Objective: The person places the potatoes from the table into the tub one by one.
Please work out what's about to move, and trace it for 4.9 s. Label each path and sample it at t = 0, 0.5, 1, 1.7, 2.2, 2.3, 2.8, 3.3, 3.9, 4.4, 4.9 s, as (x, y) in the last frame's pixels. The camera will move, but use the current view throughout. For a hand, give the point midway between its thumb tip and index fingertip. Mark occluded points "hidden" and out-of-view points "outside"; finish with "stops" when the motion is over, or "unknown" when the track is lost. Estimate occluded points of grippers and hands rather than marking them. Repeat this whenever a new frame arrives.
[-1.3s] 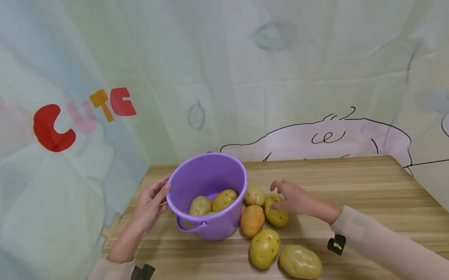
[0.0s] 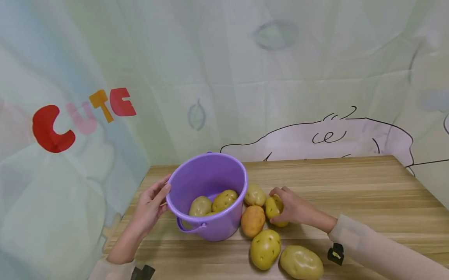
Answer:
yellow potato with dark spots: (276, 211) (277, 209) (279, 207) (279, 198) (279, 190) (279, 188) (275, 177) (269, 171) (256, 165) (246, 166) (237, 168)
right hand: (261, 207) (262, 206) (263, 202) (264, 194) (264, 186) (264, 184) (261, 174) (254, 167) (241, 161) (232, 162) (222, 165)

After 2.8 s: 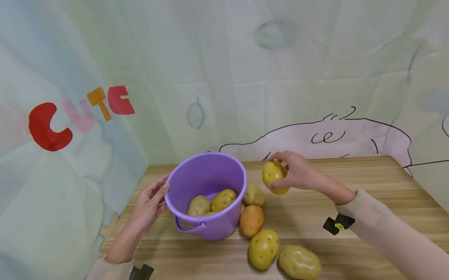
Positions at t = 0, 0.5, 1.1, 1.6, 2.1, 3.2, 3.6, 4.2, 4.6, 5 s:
yellow potato with dark spots: (275, 177) (269, 171) (255, 165) (246, 165) (237, 167) (223, 188) stops
right hand: (260, 174) (253, 167) (240, 161) (231, 161) (221, 164) (210, 175) (215, 173) (233, 168) (241, 168) (242, 175)

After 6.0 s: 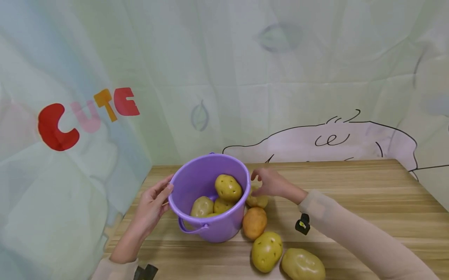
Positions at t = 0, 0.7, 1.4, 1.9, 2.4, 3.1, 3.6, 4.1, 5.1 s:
small pale tan potato: (257, 198) (256, 198) (256, 197) (259, 195) (262, 192) (267, 184) (269, 174) (270, 168) (260, 158)
right hand: (244, 187) (238, 191) (237, 190) (242, 191) (245, 187) (251, 179) (253, 169) (254, 163) (244, 153)

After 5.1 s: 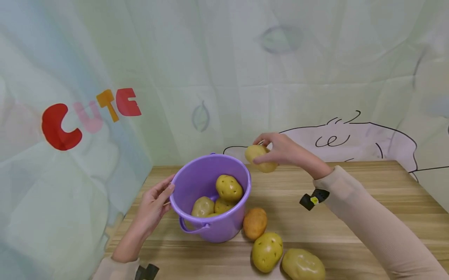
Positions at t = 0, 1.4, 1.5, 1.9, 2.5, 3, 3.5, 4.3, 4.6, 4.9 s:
small pale tan potato: (261, 159) (228, 173) (226, 175) (219, 183) (205, 204) stops
right hand: (245, 154) (212, 169) (210, 171) (206, 175) (210, 174) (221, 171) (235, 174) (258, 198) (265, 212) (270, 224)

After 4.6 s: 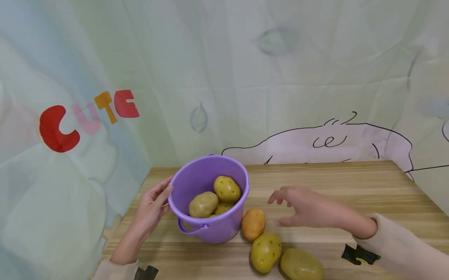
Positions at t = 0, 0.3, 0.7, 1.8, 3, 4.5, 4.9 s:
large oblong tan potato: (302, 265) (302, 265) (302, 265) (300, 266) (301, 265) (304, 245) (304, 239)
right hand: (263, 212) (269, 224) (274, 236) (278, 265) (279, 266) (284, 245) (287, 238)

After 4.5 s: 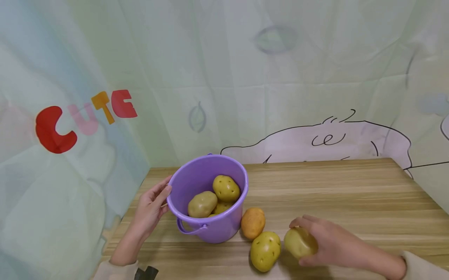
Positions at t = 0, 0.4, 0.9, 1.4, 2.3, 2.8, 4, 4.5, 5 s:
large oblong tan potato: (303, 244) (304, 238) (304, 229) (297, 216) (265, 193) (244, 180) (217, 186) (222, 208) (222, 208)
right hand: (284, 244) (286, 237) (286, 227) (278, 216) (246, 193) (227, 182) (202, 186) (205, 185) (212, 186)

